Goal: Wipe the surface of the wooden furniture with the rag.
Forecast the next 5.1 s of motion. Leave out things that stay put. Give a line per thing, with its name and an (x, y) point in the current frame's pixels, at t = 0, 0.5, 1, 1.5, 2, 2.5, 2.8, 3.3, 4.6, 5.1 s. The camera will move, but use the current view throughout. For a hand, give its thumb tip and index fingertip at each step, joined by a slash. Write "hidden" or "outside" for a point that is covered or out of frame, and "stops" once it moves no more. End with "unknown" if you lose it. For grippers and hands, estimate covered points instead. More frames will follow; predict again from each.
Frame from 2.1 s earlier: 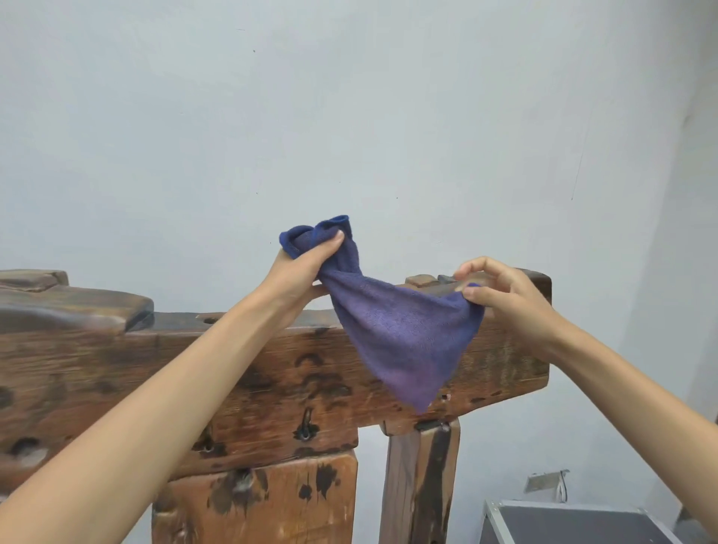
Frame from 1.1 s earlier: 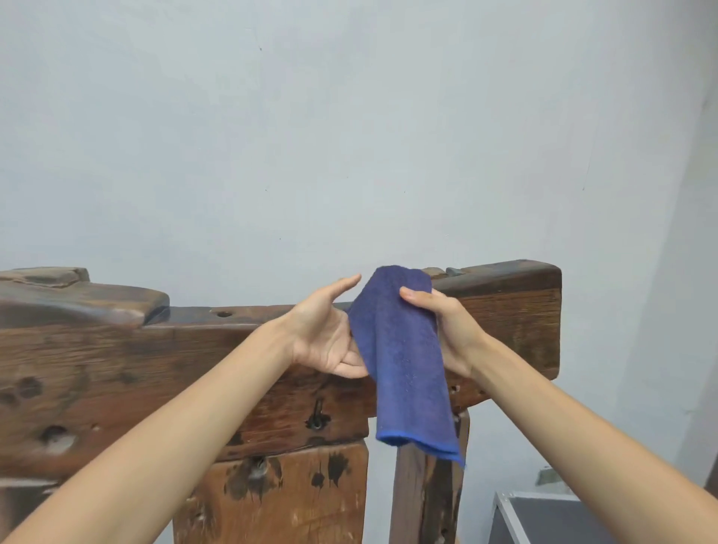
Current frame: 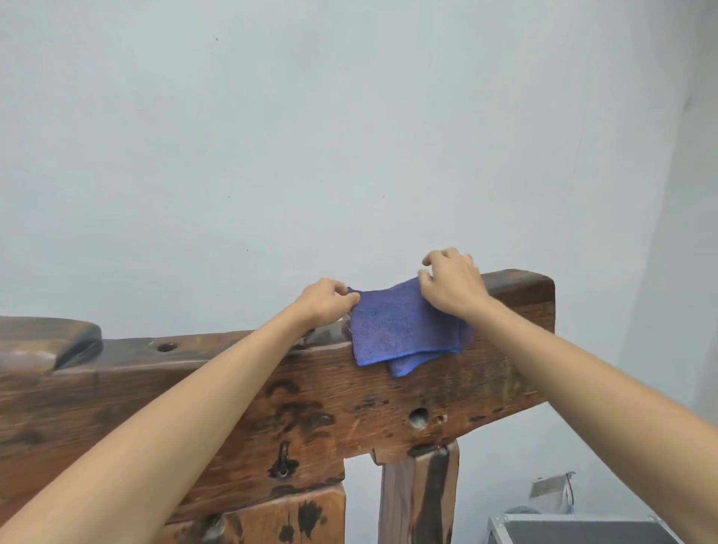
purple-blue rag: (404, 325) (438, 321) (505, 298) (487, 284) (372, 303) (361, 317) (371, 308) (217, 338) (448, 333) (539, 373)
left hand: (356, 294)/(350, 309) (322, 318)/(302, 336) (320, 316)/(306, 335) (322, 315)/(308, 332) (316, 316)/(310, 328) (287, 313)/(293, 328) (170, 315)/(130, 351) (44, 287)/(42, 320) (362, 286)/(351, 303) (377, 297)/(372, 301)
right hand: (424, 272)/(427, 272) (397, 291)/(388, 281) (462, 271)/(468, 289) (425, 275)/(432, 282) (303, 299)/(320, 320) (314, 306)/(335, 313) (325, 310)/(329, 321) (186, 335)/(189, 350) (425, 365)/(426, 324) (532, 353)/(552, 359)

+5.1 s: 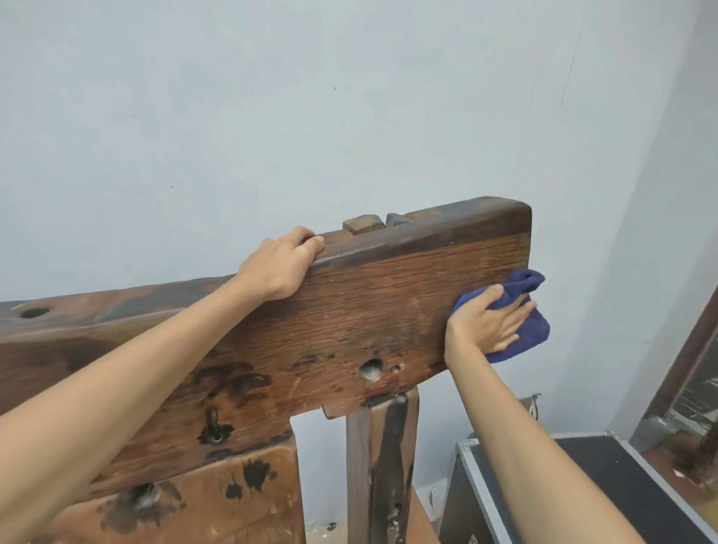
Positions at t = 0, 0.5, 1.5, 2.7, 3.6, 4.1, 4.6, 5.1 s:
purple-blue rag: (507, 314) (358, 361) (463, 204) outside (67, 370) outside outside (36, 266)
left hand: (313, 236)/(315, 242) (318, 235)/(315, 240) (303, 227)/(314, 238) outside outside outside unknown
right hand: (500, 292)/(522, 297) (300, 352)/(332, 312) (410, 192)/(426, 211) outside (8, 433)/outside unknown

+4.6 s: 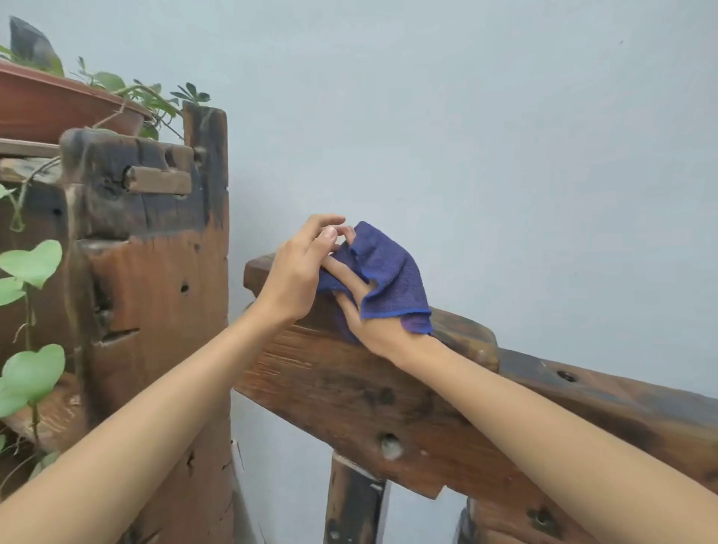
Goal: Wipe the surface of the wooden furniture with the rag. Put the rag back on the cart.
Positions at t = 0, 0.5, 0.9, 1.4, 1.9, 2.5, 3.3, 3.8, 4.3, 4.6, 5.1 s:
purple-blue rag: (381, 278) outside outside hidden hidden hidden hidden hidden hidden hidden hidden
left hand: (330, 228)/(348, 224) outside outside unknown
right hand: (333, 287)/(319, 250) outside outside unknown

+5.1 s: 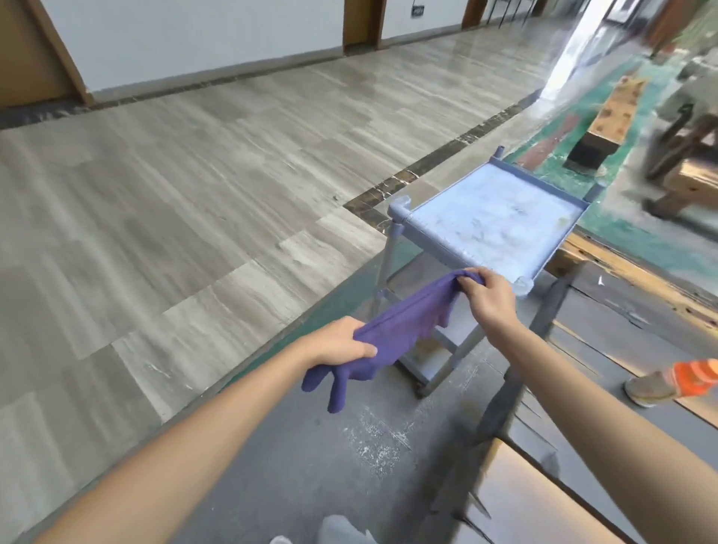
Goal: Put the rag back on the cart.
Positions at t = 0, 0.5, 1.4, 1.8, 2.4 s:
purple-blue rag: (393, 331) (482, 240) (553, 203) (503, 228) (436, 259)
left hand: (371, 350)/(369, 354) (470, 249)/(466, 255) (505, 189)/(504, 192) (478, 212)/(485, 207) (426, 231)/(429, 232)
right hand: (463, 279)/(455, 278) (555, 192)/(548, 190) (616, 224)/(609, 220) (522, 262)/(522, 244) (367, 278)/(384, 275)

